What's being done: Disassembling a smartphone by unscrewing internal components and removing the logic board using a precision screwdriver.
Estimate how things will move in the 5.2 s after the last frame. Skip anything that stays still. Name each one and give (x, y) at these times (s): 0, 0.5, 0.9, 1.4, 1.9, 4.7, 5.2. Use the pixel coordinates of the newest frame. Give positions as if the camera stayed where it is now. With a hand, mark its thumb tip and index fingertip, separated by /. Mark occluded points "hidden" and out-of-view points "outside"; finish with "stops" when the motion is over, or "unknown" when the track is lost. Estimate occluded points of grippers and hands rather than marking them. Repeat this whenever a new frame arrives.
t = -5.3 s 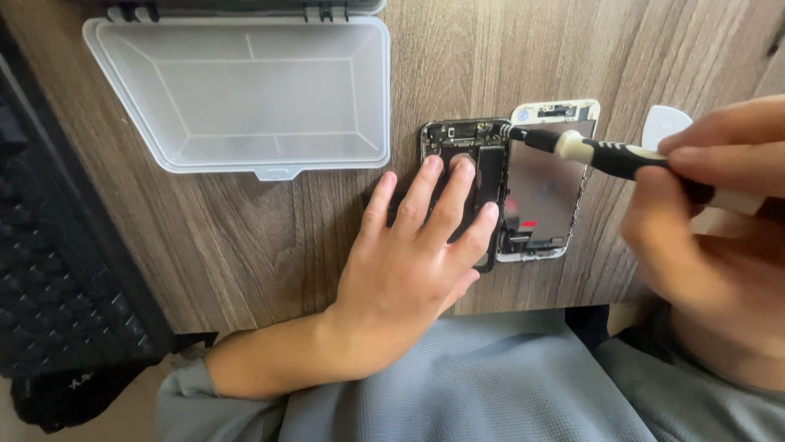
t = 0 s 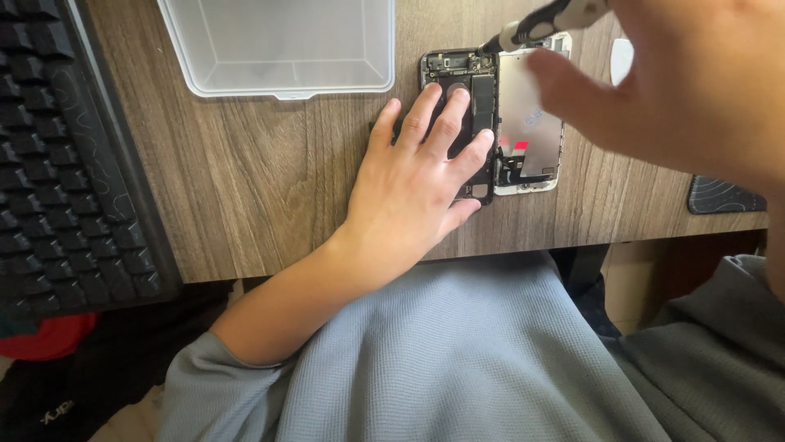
black and white precision screwdriver: (554, 17) (622, 11) (644, 72) (673, 68) (693, 64) (452, 188) (451, 187)
left hand: (473, 202)/(486, 135) (473, 199)/(486, 138) (492, 127)/(476, 104) (382, 57)/(372, 80) (339, 43)/(339, 32) (499, 186)/(499, 164) (498, 188)/(501, 164)
right hand: (550, 36)/(597, 24) outside outside (775, 13)/(775, 8) outside/(774, 36) unknown

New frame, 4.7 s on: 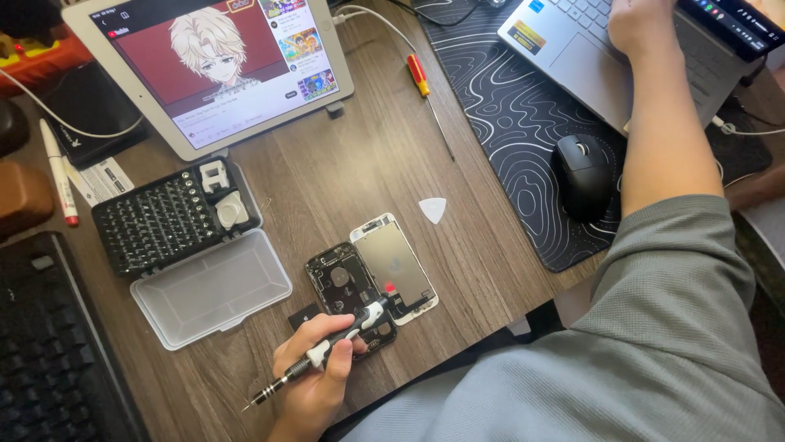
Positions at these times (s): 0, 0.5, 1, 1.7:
black and white precision screwdriver: (319, 354) (317, 354) (322, 353) (378, 250)
left hand: (347, 340)/(350, 323) (347, 341)/(351, 322) (349, 337)/(352, 321) (369, 329)/(340, 291)

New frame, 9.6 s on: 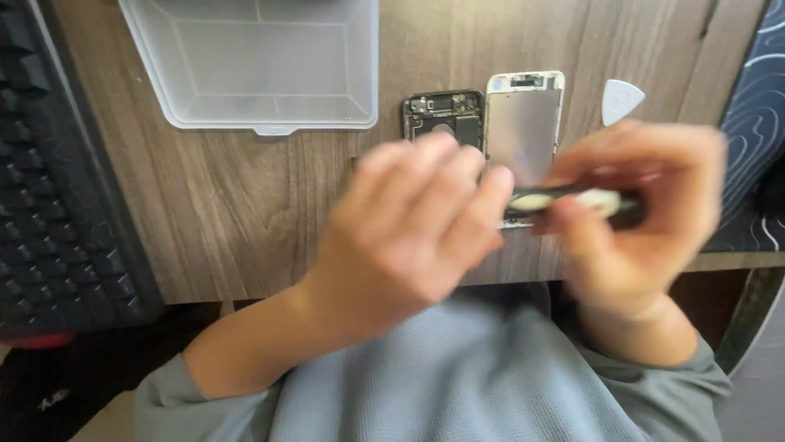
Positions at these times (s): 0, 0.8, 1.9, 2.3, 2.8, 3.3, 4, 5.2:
black and white precision screwdriver: (530, 201) (510, 249) (483, 236) (493, 247) (506, 274) (610, 147) (602, 159) (602, 179)
left hand: (505, 246)/(501, 177) (494, 262)/(462, 258) (464, 251)/(430, 254) (475, 262)/(468, 270) (510, 291)/(481, 278) (415, 188)/(407, 167) (411, 183)/(408, 154) (415, 252)/(416, 263)
right hand: (568, 195)/(614, 159) (546, 326)/(531, 251) (551, 253)/(547, 219) (569, 268)/(553, 215) (519, 299)/(504, 257) (707, 135)/(677, 140) (688, 145)/(665, 155) (672, 222)/(658, 199)

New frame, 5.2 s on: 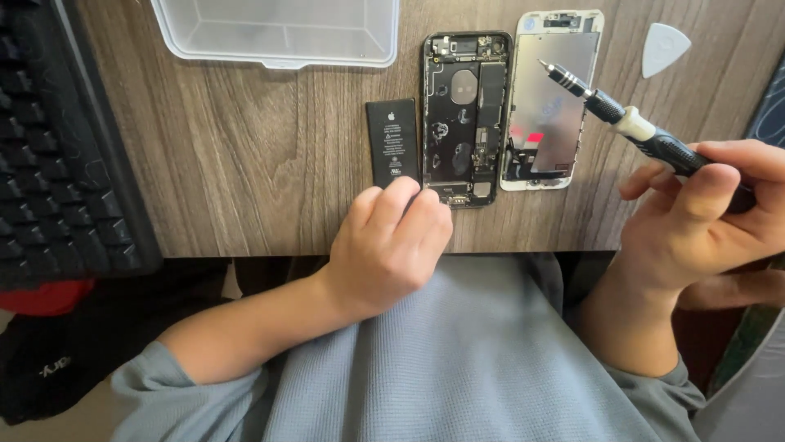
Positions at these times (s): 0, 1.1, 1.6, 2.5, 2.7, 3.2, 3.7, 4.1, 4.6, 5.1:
black and white precision screwdriver: (644, 133) (647, 122) (538, 151) (626, 127) (650, 154) (551, 158) (541, 154) (536, 155) (528, 155) (515, 148)
black opened phone chassis: (464, 119) (475, 132) (473, 167) (448, 189) (445, 181) (458, 192) stops
left hand: (435, 205)/(434, 220) (476, 203)/(461, 202) (461, 265)/(465, 206) (496, 256)/(443, 102) (486, 252)/(443, 91) (488, 256)/(465, 105) stops
right hand: (728, 172)/(705, 157) (729, 143)/(696, 144) (623, 206)/(605, 180) (763, 183)/(723, 149) (780, 179)/(722, 138) (591, 151)/(588, 151) (575, 142)/(584, 150) (565, 147)/(573, 152) (550, 147)/(560, 155) (517, 142)/(574, 165)

